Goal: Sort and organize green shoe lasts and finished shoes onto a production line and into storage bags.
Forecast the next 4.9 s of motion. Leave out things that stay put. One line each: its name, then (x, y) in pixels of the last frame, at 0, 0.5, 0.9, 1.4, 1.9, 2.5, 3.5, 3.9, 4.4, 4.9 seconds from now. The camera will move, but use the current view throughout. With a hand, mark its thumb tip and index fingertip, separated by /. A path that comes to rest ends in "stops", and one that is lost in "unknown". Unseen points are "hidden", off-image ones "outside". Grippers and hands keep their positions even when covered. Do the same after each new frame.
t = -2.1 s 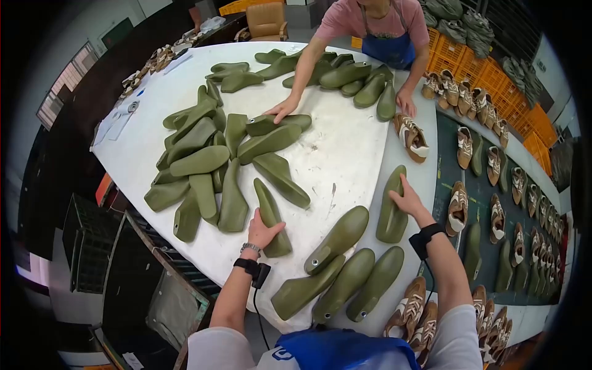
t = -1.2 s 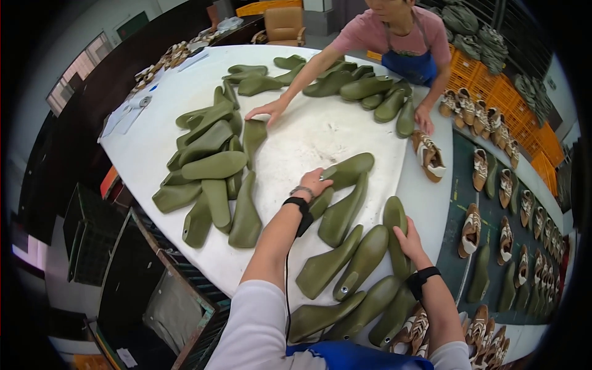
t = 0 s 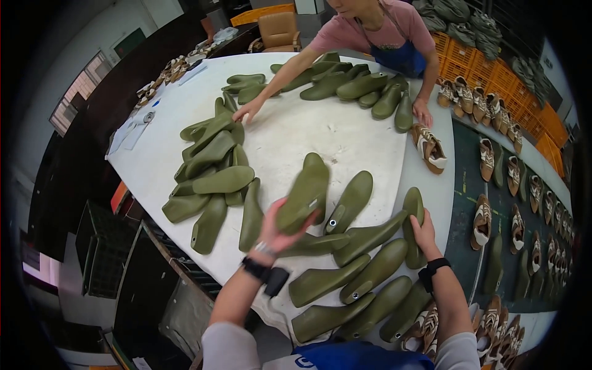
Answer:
green shoe last: (413, 227) (413, 228) (417, 226) (420, 229) (419, 227) (422, 224) (432, 221) stops
green shoe last: (303, 196) (364, 143) stops
green shoe last: (315, 166) (315, 166) (335, 190) (328, 201) (328, 201) (328, 201) (328, 201) hidden hidden hidden
green shoe last: (211, 154) (211, 154) (211, 154) (235, 168) (266, 146) (343, 109) stops
green shoe last: (251, 215) (251, 215) (251, 215) (251, 215) (251, 215) (261, 232) (286, 249) (286, 249) hidden hidden
green shoe last: hidden hidden hidden hidden (204, 147) (204, 147) (204, 147) (204, 147) (208, 152) (285, 167)
green shoe last: (185, 207) (185, 207) (185, 207) (185, 207) (185, 207) (185, 207) (186, 208) (195, 209) (201, 204) (255, 221)
green shoe last: (209, 224) (209, 224) (209, 224) (209, 224) (209, 224) (209, 224) (209, 224) (209, 224) (215, 224) (240, 267)
left hand: (284, 198)/(306, 196) (311, 188)/(295, 174) (336, 222)/(337, 194) (223, 171)/(225, 162) (256, 165)/(248, 161) (255, 226)/(247, 205) (191, 221)/(188, 205) (181, 213)/(178, 191) (190, 208)/(183, 191) (222, 235)/(244, 217)
right hand: (413, 218)/(423, 207) (413, 219)/(422, 210) (415, 217)/(423, 208) (420, 221)/(428, 209) (420, 222)/(427, 210) (421, 216)/(430, 206) (332, 207)/(332, 200) (226, 143)/(225, 142) (190, 173)/(195, 162) (266, 194)/(273, 187)

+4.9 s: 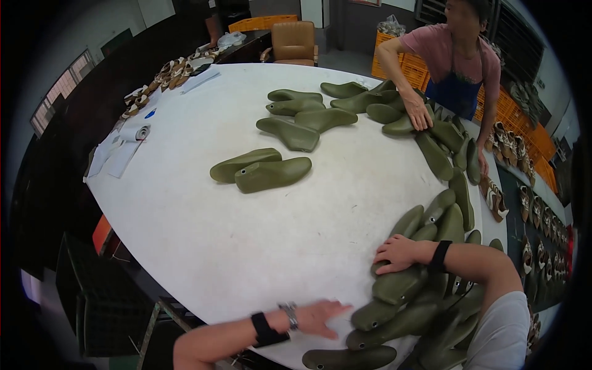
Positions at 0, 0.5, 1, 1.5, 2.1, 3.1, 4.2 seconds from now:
green shoe last: (242, 165) (253, 157) (331, 236) (336, 288) (406, 340) hidden hidden
green shoe last: (273, 175) (267, 177) (343, 279) (436, 303) hidden hidden hidden
left hand: (335, 338)/(352, 305) (243, 183)/(232, 171) (324, 275)/(308, 260) (323, 303)/(314, 303) (383, 368)/(404, 336) outside/(334, 365) (388, 361)/(388, 350)
right hand: (377, 272)/(372, 258) (290, 183)/(285, 161) (364, 271)/(344, 251) (449, 288)/(449, 270) (484, 342)/(488, 325) outside (483, 356)/(491, 348)

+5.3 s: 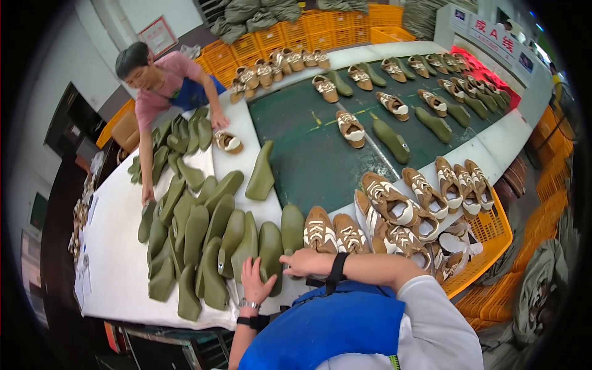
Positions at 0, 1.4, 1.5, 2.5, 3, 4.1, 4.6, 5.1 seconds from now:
green shoe last: (261, 172) (261, 172) (261, 172) (261, 172) (258, 174) (300, 179) stops
green shoe last: (292, 231) (340, 157) stops
brown and white sneaker: (320, 232) (320, 232) (315, 238) (302, 141) (310, 133) stops
brown and white sneaker: (351, 236) (351, 236) (351, 236) (351, 236) (351, 236) (344, 241) (311, 224) (322, 225)
left hand: (273, 278)/(258, 260) (273, 284)/(257, 264) (273, 284)/(257, 263) (278, 286)/(261, 266) (279, 285)/(262, 265) (270, 279)/(256, 260) (301, 267)/(293, 233) (303, 245)/(304, 222)
right hand: (285, 275)/(284, 262) (318, 218)/(321, 217) (315, 239)/(317, 238) (305, 156)/(301, 147) (251, 181)/(273, 170) (349, 245)/(349, 244) (319, 271)/(317, 259) (327, 246)/(327, 215)

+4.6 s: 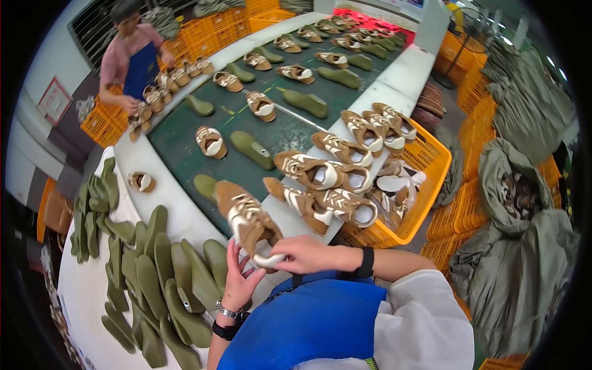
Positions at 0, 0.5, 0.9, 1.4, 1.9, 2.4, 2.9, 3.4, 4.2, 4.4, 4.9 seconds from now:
brown and white sneaker: (248, 225) (260, 220) (243, 229) (202, 215) (190, 155) stops
brown and white sneaker: (296, 203) (296, 203) (296, 203) (296, 203) (296, 203) (296, 203) (296, 203) (262, 235) (272, 231) (282, 222) (285, 224)
brown and white sneaker: (344, 205) (344, 205) (344, 205) (344, 205) (344, 205) (348, 206) (344, 228) (290, 222) (302, 210) stops
brown and white sneaker: (307, 170) (307, 170) (307, 170) (307, 170) (307, 170) (307, 170) (307, 170) (307, 170) (312, 195) (323, 187) (323, 192)
left hand: (260, 271)/(236, 242) (250, 249)/(240, 227) (242, 255)/(229, 234) (215, 242)/(201, 233) (209, 187)/(199, 183) outside (296, 260)/(297, 226) (282, 269)/(268, 255) (291, 264)/(282, 247) (296, 256)/(290, 237) (308, 251)/(294, 232)
right hand: (279, 266)/(271, 255) (273, 240)/(258, 209) (252, 237)/(246, 223) (286, 220)/(276, 204) (330, 210)/(326, 202) (363, 204)/(367, 193) (365, 228)/(360, 220) (316, 221)/(314, 216) (339, 219)/(334, 210) (356, 198)/(351, 188) (398, 153)/(409, 129)

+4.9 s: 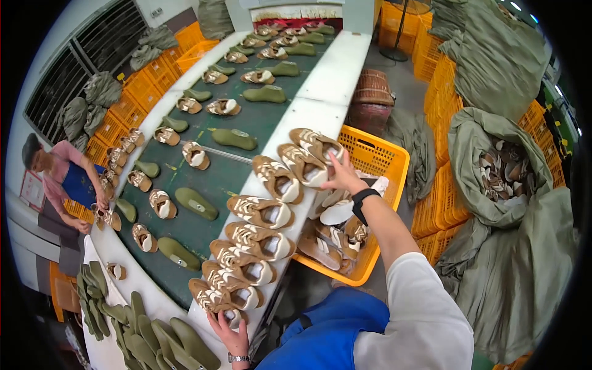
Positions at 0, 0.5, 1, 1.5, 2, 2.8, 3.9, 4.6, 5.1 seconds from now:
bunch of brown sneakers: (331, 231) (333, 227) (343, 230) (342, 228) (346, 230) (348, 228) (205, 336) stops
pair of brown sneakers: hidden hidden hidden hidden hidden hidden hidden (330, 245) (350, 238)
left hand: (244, 322)/(224, 310) (324, 239)/(307, 237) (310, 238)/(313, 252) (326, 251)/(329, 254) (328, 241)/(344, 254) (335, 228)/(341, 227) (198, 345)/(173, 341) (340, 260)/(334, 246) (319, 226)/(314, 220)
right hand: (324, 185)/(331, 150) (366, 231)/(361, 216) (339, 214)/(332, 204) (342, 202)/(348, 197) (342, 210)/(351, 209) (349, 220)/(344, 219) (191, 326)/(206, 309) (353, 249)/(354, 243) (346, 233)/(341, 232)

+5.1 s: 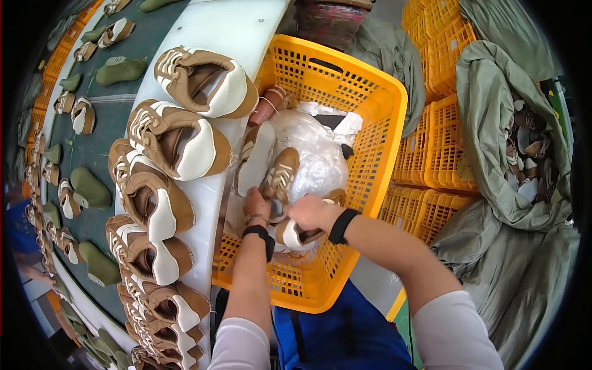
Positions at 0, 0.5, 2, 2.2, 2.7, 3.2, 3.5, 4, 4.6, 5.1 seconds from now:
pair of brown sneakers: (310, 225) (304, 243) (400, 318) (424, 296) (147, 365) (142, 321) (157, 283) (135, 340) (131, 359) (131, 359)
pair of brown sneakers: (268, 168) (269, 163) (283, 154) (328, 189) outside outside outside outside outside outside
left hand: (265, 197)/(258, 188) (262, 182)/(259, 177) (281, 179)/(274, 179) (310, 218)/(304, 215) outside outside outside outside outside outside
right hand: (303, 217)/(297, 213) (283, 246)/(283, 241) (415, 326)/(407, 320) (436, 308)/(429, 302) outside (105, 313)/(112, 307) (125, 259)/(132, 253) (152, 354)/(151, 352) unknown

